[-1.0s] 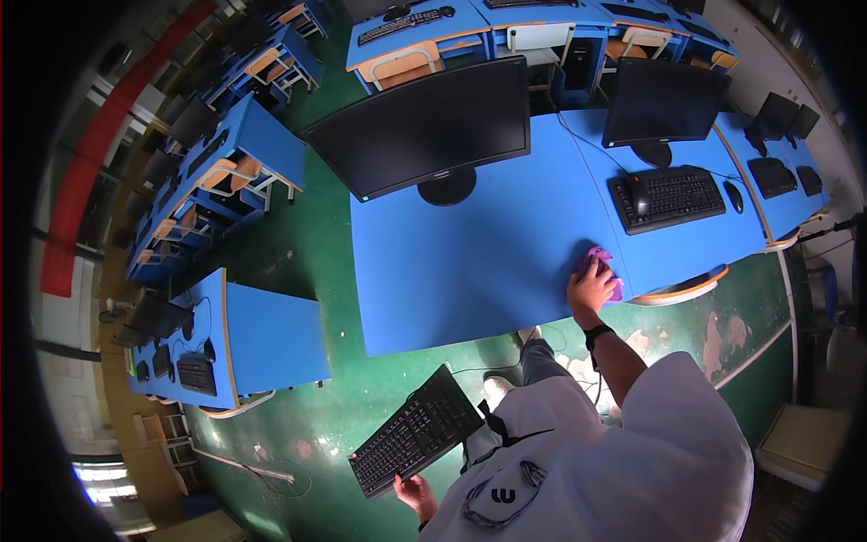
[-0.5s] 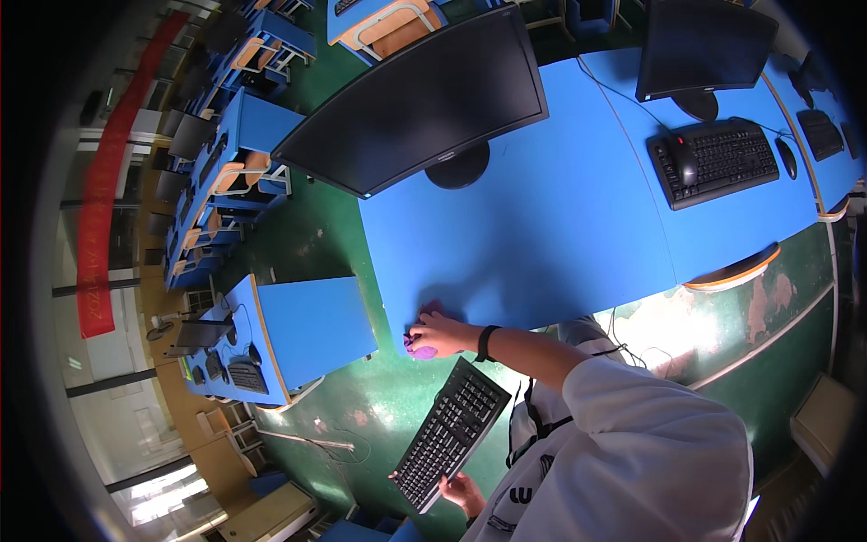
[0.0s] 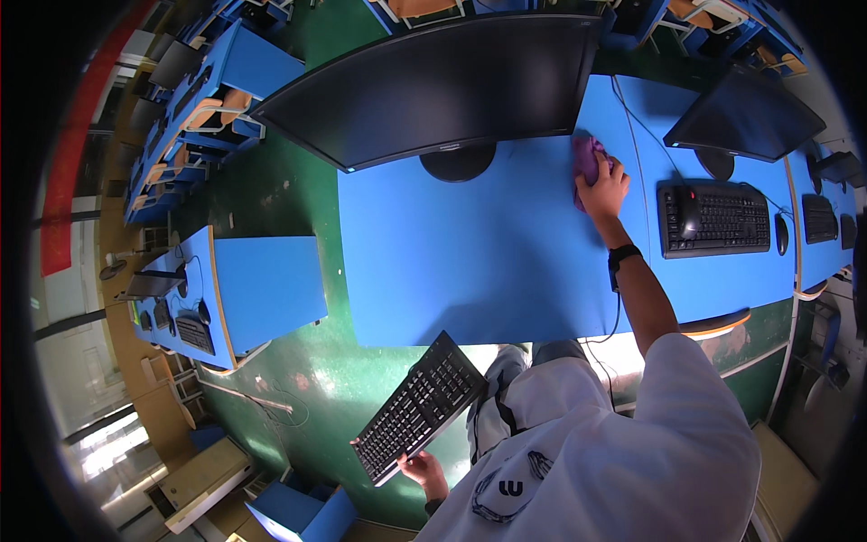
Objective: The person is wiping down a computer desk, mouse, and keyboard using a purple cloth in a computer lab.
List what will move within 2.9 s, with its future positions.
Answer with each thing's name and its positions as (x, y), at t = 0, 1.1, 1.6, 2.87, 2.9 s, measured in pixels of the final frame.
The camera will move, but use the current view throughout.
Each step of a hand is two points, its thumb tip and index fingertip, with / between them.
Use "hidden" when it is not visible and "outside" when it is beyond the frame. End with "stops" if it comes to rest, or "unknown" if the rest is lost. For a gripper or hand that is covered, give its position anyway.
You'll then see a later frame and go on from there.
purple cloth: (585, 160) (396, 177) (349, 291) (628, 277) (622, 275)
black keyboard: (417, 409) (378, 414) (377, 423) (413, 396) (411, 396)
left hand: (401, 454)/(403, 447) (368, 453)/(366, 444) (363, 460)/(360, 450) (386, 440)/(382, 426) (385, 440)/(381, 427)
right hand: (583, 176)/(599, 152) (393, 182)/(390, 154) (364, 304)/(346, 292) (616, 292)/(637, 276) (610, 292)/(633, 277)

